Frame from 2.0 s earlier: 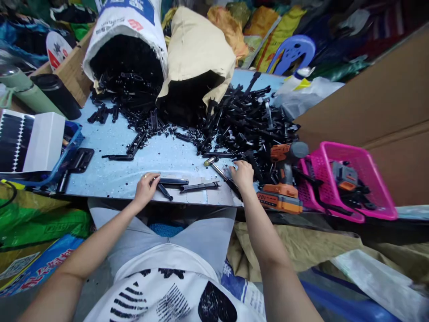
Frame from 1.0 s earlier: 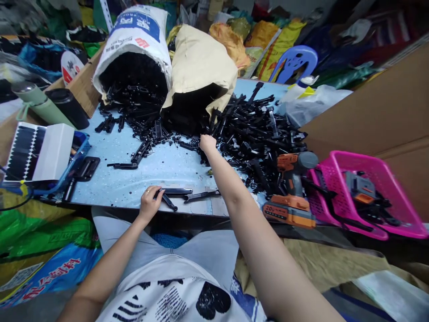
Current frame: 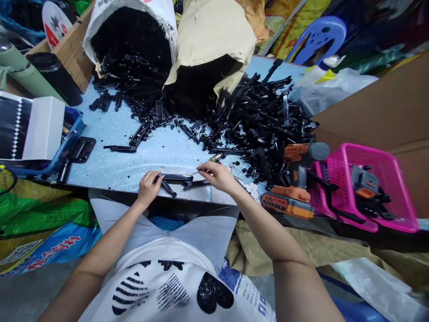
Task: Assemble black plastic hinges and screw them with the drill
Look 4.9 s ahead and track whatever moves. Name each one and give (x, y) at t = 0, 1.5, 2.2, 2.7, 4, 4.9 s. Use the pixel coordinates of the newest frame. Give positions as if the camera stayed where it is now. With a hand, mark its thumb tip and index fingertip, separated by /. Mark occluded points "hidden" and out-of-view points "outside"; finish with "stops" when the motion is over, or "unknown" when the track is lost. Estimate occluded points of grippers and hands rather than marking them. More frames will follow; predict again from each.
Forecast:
black plastic hinge: (176, 179) (191, 239) (181, 152) (169, 145) stops
long black plastic hinge arm: (197, 183) (209, 240) hidden hidden hidden hidden
black plastic hinge: hidden hidden hidden hidden (198, 178) (186, 173)
left hand: (162, 177)/(162, 174) (179, 219)/(178, 216) (186, 158)/(178, 150) (164, 146)/(162, 136) (161, 182)/(158, 172) (169, 177)/(172, 167)
right hand: (202, 170)/(197, 168) (209, 245)/(211, 222) (211, 138)/(213, 133) (195, 104)/(198, 97) (200, 184)/(203, 170) (187, 177)/(183, 165)

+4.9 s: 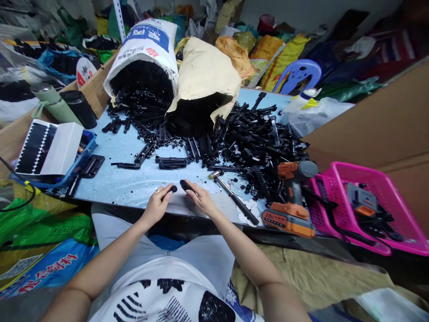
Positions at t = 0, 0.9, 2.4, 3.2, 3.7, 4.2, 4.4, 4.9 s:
black plastic hinge: (186, 187) (184, 199) (171, 200) (179, 195) (179, 195) (179, 195) (176, 194) (175, 194)
short black plastic hinge link: (172, 190) (172, 192) hidden (168, 202) stops
long black plastic hinge arm: hidden hidden (194, 206) (199, 204) (198, 202) (196, 203) (199, 203) (204, 202)
left hand: (170, 190)/(173, 182) (174, 192)/(176, 178) (184, 209)/(183, 197) (191, 180)/(192, 169) (178, 145)/(177, 146) unknown
right hand: (187, 191)/(183, 180) (194, 182)/(190, 172) (203, 206)/(210, 206) (205, 206)/(209, 202) (208, 204)/(215, 197) (209, 204)/(217, 201) (209, 203)/(215, 201) (221, 177)/(221, 176)

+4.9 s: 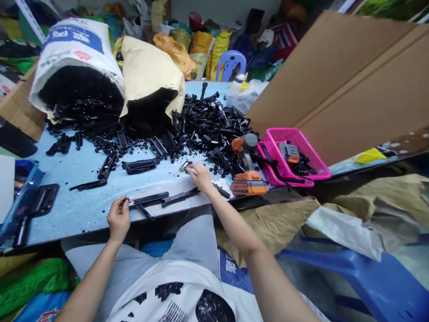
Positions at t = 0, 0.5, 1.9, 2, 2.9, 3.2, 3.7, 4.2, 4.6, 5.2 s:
black plastic hinge: (149, 199) (150, 199) (154, 201) (159, 199) (158, 220) (168, 274) (150, 186) (141, 176) stops
long black plastic hinge arm: (181, 197) (181, 197) (177, 199) (177, 198) (176, 214) (193, 267) hidden hidden hidden hidden
black plastic hinge: hidden hidden hidden hidden hidden hidden hidden (146, 145) (154, 180) (163, 197)
short black plastic hinge link: hidden hidden hidden hidden hidden hidden hidden hidden (117, 151) (145, 193)
left hand: (128, 203)/(126, 198) (133, 201)/(133, 197) (146, 209)/(147, 198) (154, 211)/(156, 198) (155, 213)/(146, 212) (141, 279)/(153, 258) (160, 194)/(158, 178) (111, 149)/(113, 144) (124, 156)/(120, 150) (149, 192)/(150, 183)
right hand: (188, 169)/(188, 168) (192, 157)/(192, 157) (171, 204)/(165, 193) (172, 205)/(165, 193) (173, 219)/(183, 207) (187, 272)/(182, 247) (150, 159)/(149, 154) (145, 148)/(149, 148) (154, 188)/(152, 180) (158, 186)/(153, 179)

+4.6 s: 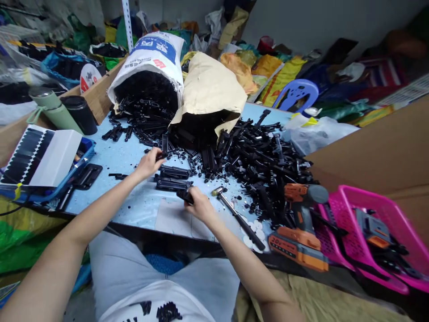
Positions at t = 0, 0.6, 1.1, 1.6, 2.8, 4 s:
black plastic hinge: (186, 196) (191, 220) (190, 215) (189, 221) (186, 230) (186, 230)
short black plastic hinge link: (161, 156) (176, 210) (182, 213) (172, 213) (168, 236) (168, 236)
left hand: (165, 161)/(162, 154) (181, 211)/(182, 199) (182, 215)/(187, 204) (175, 214)/(180, 204) (148, 218)/(142, 201) (142, 230)/(139, 206)
right hand: (182, 204)/(182, 195) (191, 208)/(186, 195) (186, 222)/(186, 202) (204, 222)/(197, 213) (265, 304)/(248, 287) (187, 275)/(186, 275)

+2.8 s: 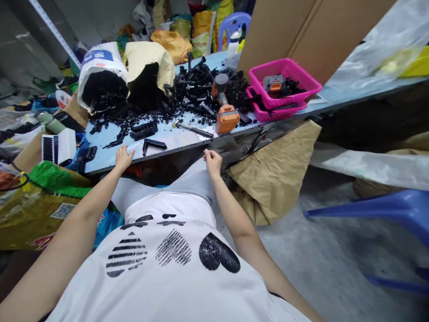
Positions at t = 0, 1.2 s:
left hand: (133, 150)/(128, 146) (137, 164)/(130, 153)
right hand: (207, 150)/(204, 154) (168, 167)/(170, 170)

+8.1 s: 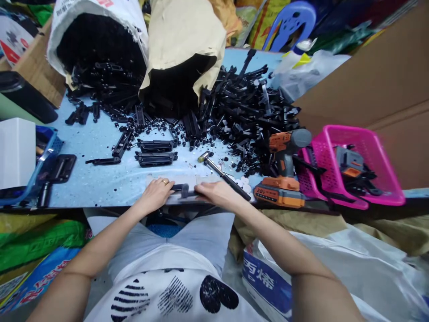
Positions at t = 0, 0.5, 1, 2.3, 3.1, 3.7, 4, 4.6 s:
black plastic hinge: (176, 188) (168, 192) (164, 191) (168, 188) (175, 187) (180, 186) (178, 187) (165, 189)
long black plastic hinge arm: (192, 193) (185, 196) (185, 192) (203, 189) stops
left hand: (172, 190)/(174, 184) (186, 203)/(180, 183) (187, 200)/(181, 186) (151, 187)/(153, 180) (158, 197)/(152, 196) (168, 199)/(160, 202) (168, 201)/(159, 203) (164, 198)/(160, 204)
right hand: (200, 192)/(201, 188) (190, 199)/(193, 194) (192, 194)/(196, 189) (198, 163)/(197, 164) (164, 198)/(160, 189) (155, 194)/(152, 188) (140, 182)/(140, 180) (148, 168)/(148, 163)

